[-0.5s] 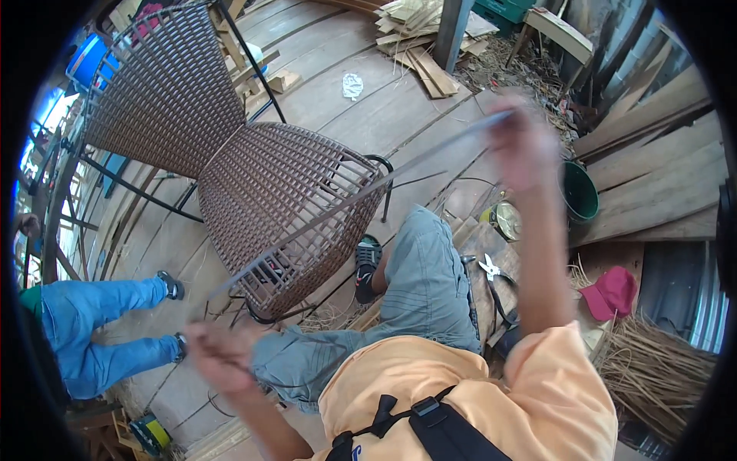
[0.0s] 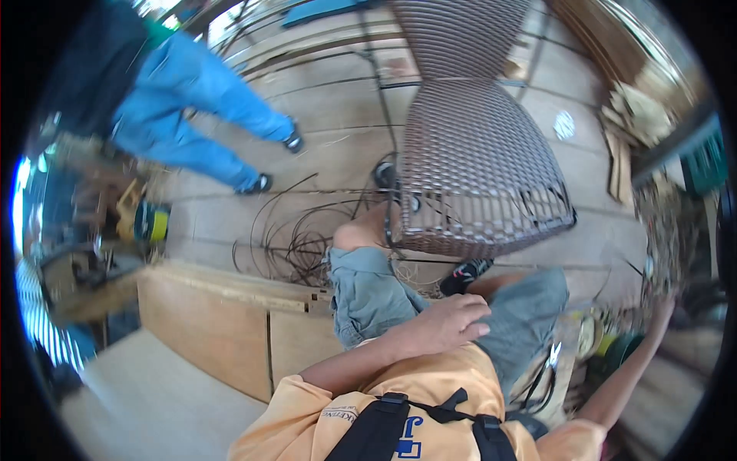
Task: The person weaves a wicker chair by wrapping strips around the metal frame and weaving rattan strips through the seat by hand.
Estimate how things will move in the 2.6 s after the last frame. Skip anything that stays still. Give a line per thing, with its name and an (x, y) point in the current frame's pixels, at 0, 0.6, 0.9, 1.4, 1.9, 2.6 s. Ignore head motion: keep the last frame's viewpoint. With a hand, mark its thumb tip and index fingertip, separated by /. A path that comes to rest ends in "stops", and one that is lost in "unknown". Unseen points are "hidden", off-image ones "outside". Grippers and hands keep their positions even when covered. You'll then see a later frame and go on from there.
long brown rattan strip: (503, 212) (425, 193) (266, 210) (275, 182) (351, 86) (294, 134)
left hand: (492, 327)/(495, 318) (401, 191)/(399, 194) (188, 178)/(201, 173) (362, 176)/(375, 179) (269, 141)/(283, 136) (305, 161)/(317, 162)
right hand: (685, 323)/(690, 315) (454, 188)/(452, 178) (392, 212)/(391, 202) (220, 145)/(228, 140) (355, 123)/(360, 129) (294, 115)/(302, 120)

